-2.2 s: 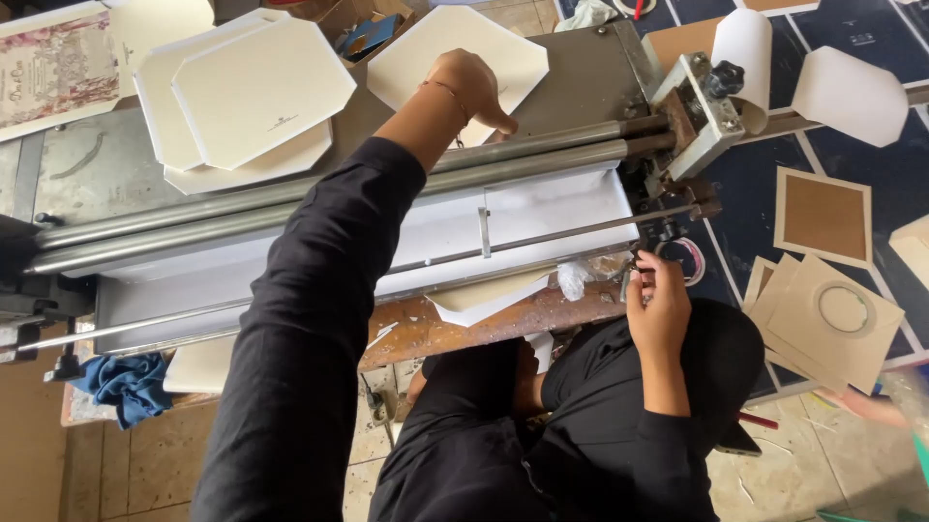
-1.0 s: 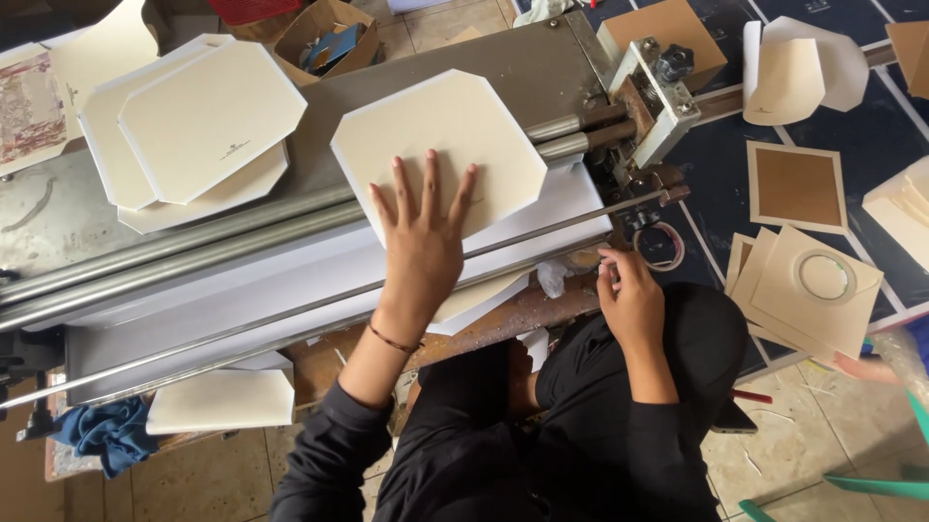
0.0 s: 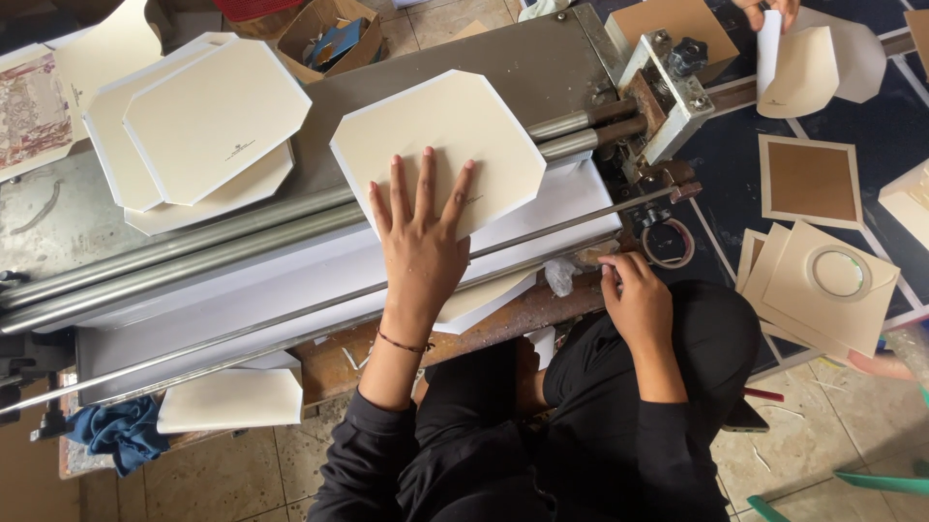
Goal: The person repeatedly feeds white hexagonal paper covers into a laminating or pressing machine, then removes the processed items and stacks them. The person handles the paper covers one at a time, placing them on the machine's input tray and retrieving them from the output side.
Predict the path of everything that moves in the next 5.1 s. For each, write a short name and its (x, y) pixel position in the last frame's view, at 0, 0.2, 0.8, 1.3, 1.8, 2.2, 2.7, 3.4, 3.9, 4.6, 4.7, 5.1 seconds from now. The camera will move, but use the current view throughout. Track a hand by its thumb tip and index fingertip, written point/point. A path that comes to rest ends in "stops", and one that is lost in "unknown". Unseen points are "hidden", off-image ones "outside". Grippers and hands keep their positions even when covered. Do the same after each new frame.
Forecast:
left hand: (455, 241)/(472, 163) (455, 240)/(469, 161) (455, 243)/(467, 162) (457, 239)/(466, 160) (454, 241)/(463, 161) (461, 240)/(462, 161) (463, 237)/(464, 160) (464, 240)/(467, 160) (491, 230)/(465, 160) (500, 232)/(463, 160) stops

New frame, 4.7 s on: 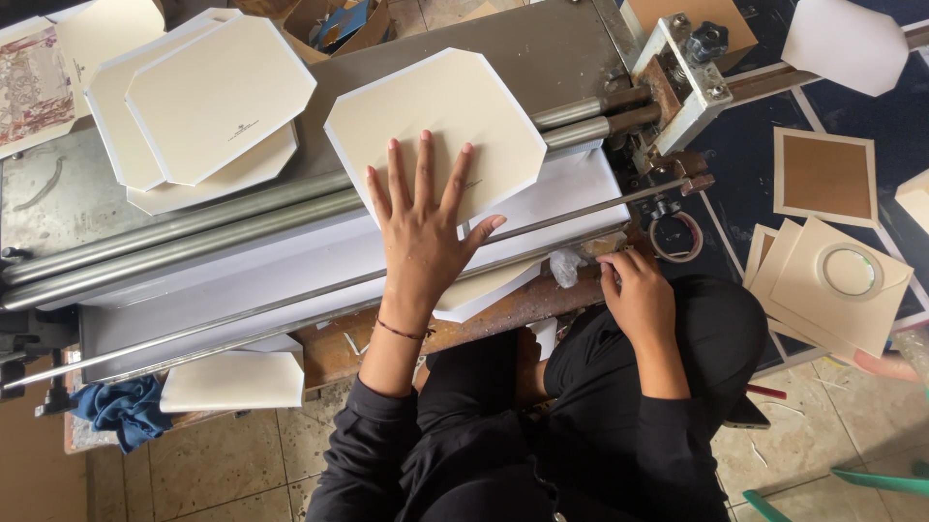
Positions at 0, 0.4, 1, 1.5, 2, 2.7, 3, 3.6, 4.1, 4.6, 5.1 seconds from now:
cream octagonal paper cover: (436, 136) (433, 136) (433, 137) (433, 137) (430, 137) (430, 135) (430, 134) (436, 131) (437, 129) (427, 91) (423, 70)
left hand: (506, 220)/(469, 144) (508, 223)/(469, 144) (509, 237)/(469, 146) (509, 237)/(468, 145) (507, 233)/(467, 144) (503, 231)/(464, 143) (504, 230)/(465, 142) (509, 228)/(472, 138) (512, 227)/(471, 137) (491, 140)/(456, 110) (482, 114)/(452, 83)

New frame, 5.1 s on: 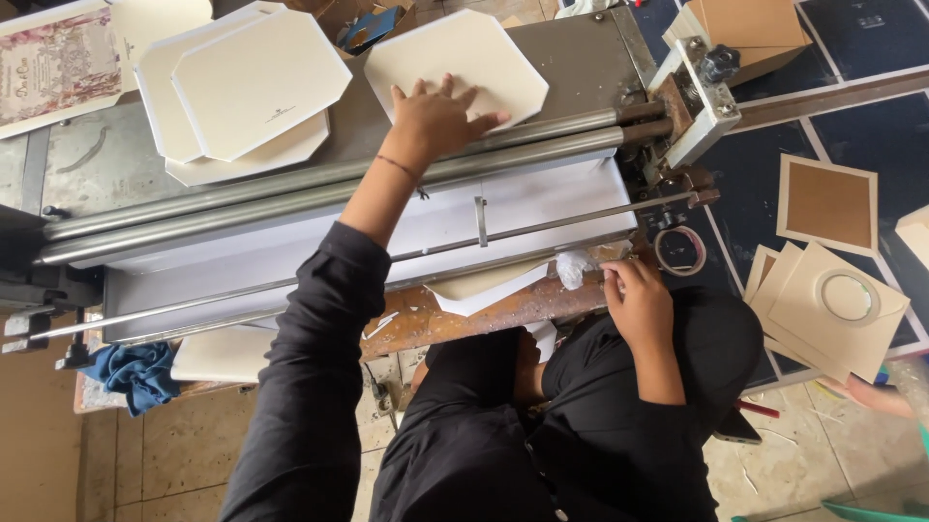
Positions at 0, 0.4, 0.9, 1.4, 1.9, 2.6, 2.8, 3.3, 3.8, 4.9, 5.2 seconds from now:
cream octagonal paper cover: (456, 73) (471, 131) (493, 225) (604, 217) outside (749, 1) stops
cream octagonal paper cover: (261, 84) (261, 84) (267, 79) (263, 67) (266, 62) (261, 65) (246, 71) (430, 60) (457, 92) (542, 233) (786, 146)
left hand: (508, 117)/(481, 88) (400, 104)/(357, 62) (334, 130)/(290, 116) (314, 126)/(279, 102) (321, 131)/(276, 125) (312, 125)/(278, 103) (306, 96)/(274, 122) (465, 80)/(429, 94) (471, 122)/(452, 117) (320, 134)/(265, 73) (299, 136)/(275, 86)
right hand: (609, 275)/(604, 267) (572, 260)/(568, 239) (536, 268)/(523, 276) (751, 224)/(723, 225) outside/(919, 22) (769, 177)/(784, 167) (742, 223)/(753, 208) (750, 227)/(755, 215) (689, 223)/(694, 207) (658, 256)/(637, 259) (792, 248)/(806, 249)

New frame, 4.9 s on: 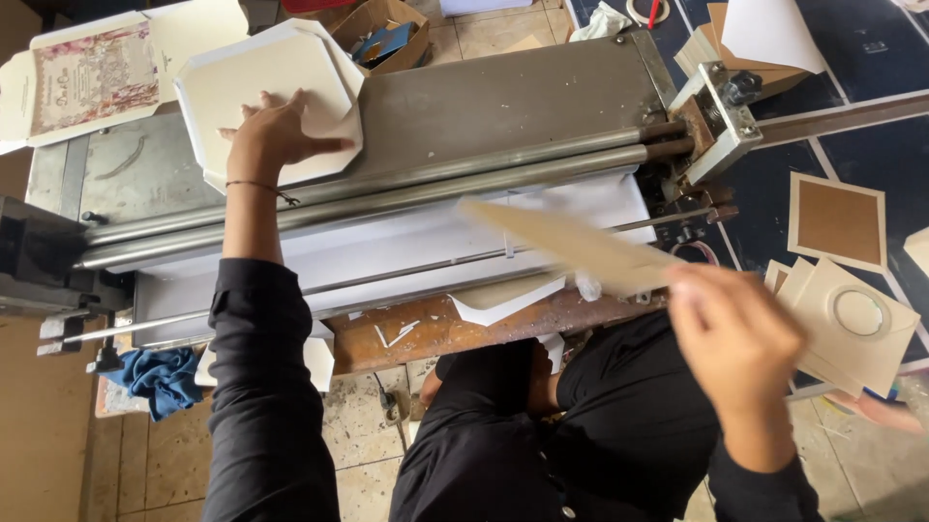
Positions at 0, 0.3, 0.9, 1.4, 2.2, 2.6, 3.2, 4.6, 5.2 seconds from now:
cream octagonal paper cover: (581, 246) (814, 165) (830, 210) (845, 152) (757, 37) stops
cream octagonal paper cover: (264, 96) (268, 91) (275, 90) (275, 78) (279, 77) (287, 110) (512, 87) (549, 171) (580, 248)
left hand: (355, 147)/(302, 88) (333, 149)/(310, 101) (328, 146)/(305, 100) (322, 137)/(304, 103) (328, 134)/(305, 104) (302, 86)/(295, 111) (477, 94)/(467, 90) (475, 142)/(473, 122) (361, 127)/(315, 88)
right hand: (694, 270)/(673, 272) (818, 264)/(831, 265) (830, 278)/(839, 278) (878, 195)/(888, 196) (784, 151)/(797, 142) (757, 238)/(771, 227) (759, 243)/(771, 228) (593, 239)/(595, 225) (657, 279)/(644, 286)

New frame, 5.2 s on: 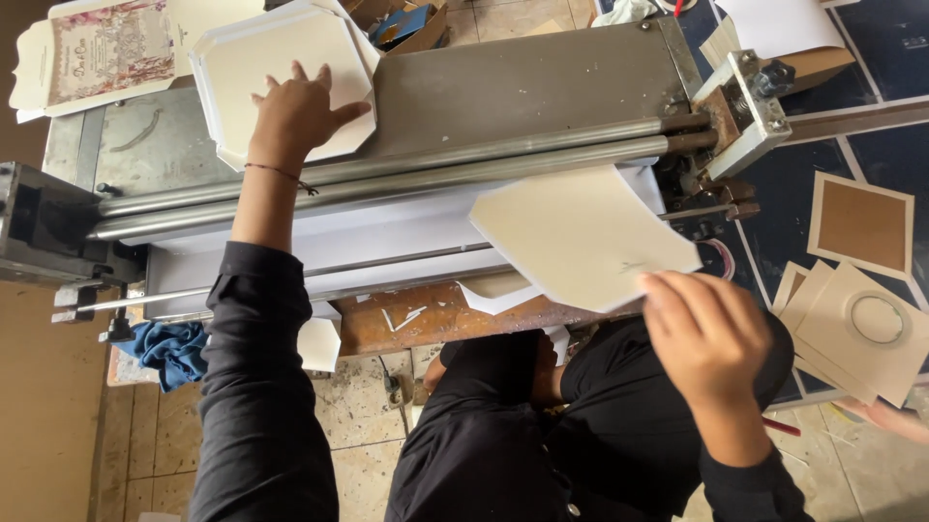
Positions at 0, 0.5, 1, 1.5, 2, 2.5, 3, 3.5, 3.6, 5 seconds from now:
cream octagonal paper cover: (584, 238) (792, 174) (852, 176) (877, 223) (873, 223) (871, 217) (874, 205) (859, 178) (856, 179) (837, 188)
cream octagonal paper cover: (282, 80) (277, 72) (289, 63) (293, 54) (294, 52) (292, 51) (294, 52) (288, 55) (287, 57) (474, 128)
left hand: (368, 106)/(322, 63) (316, 93)/(297, 109) (321, 97)/(330, 91) (314, 95)/(320, 89) (312, 95)/(321, 93) (312, 95)/(320, 95) (313, 96)/(322, 95) (318, 102)/(321, 90) (320, 100)/(323, 89) (500, 175)/(527, 124)
right hand: (661, 273)/(647, 279) (811, 257)/(824, 265) (823, 260)/(832, 275) (846, 267)/(843, 265) (848, 269)/(845, 267) (848, 266)/(846, 265) (848, 263)/(849, 264) (834, 262)/(842, 277) stops

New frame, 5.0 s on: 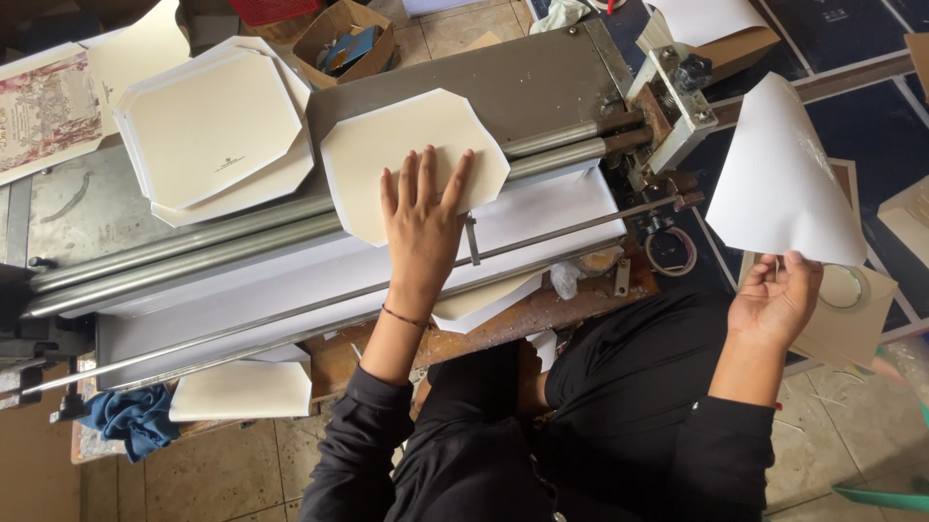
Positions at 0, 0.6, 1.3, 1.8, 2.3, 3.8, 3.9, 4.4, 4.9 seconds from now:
cream octagonal paper cover: (781, 177) (777, 179) (775, 184) (773, 187) (773, 188) (770, 194) (770, 194) (819, 135) outside
left hand: (451, 204)/(468, 153) (454, 210)/(464, 155) (493, 218)/(467, 150) (487, 215)/(464, 150) (495, 209)/(464, 151) (497, 214)/(463, 152) stops
right hand: (791, 253)/(799, 266) (792, 253)/(799, 265) (792, 248)/(804, 258) (793, 249)/(804, 260) (794, 251)/(800, 261) (792, 254)/(799, 265) (793, 253)/(800, 267) (845, 168)/(871, 162) (804, 18)/(831, 10)

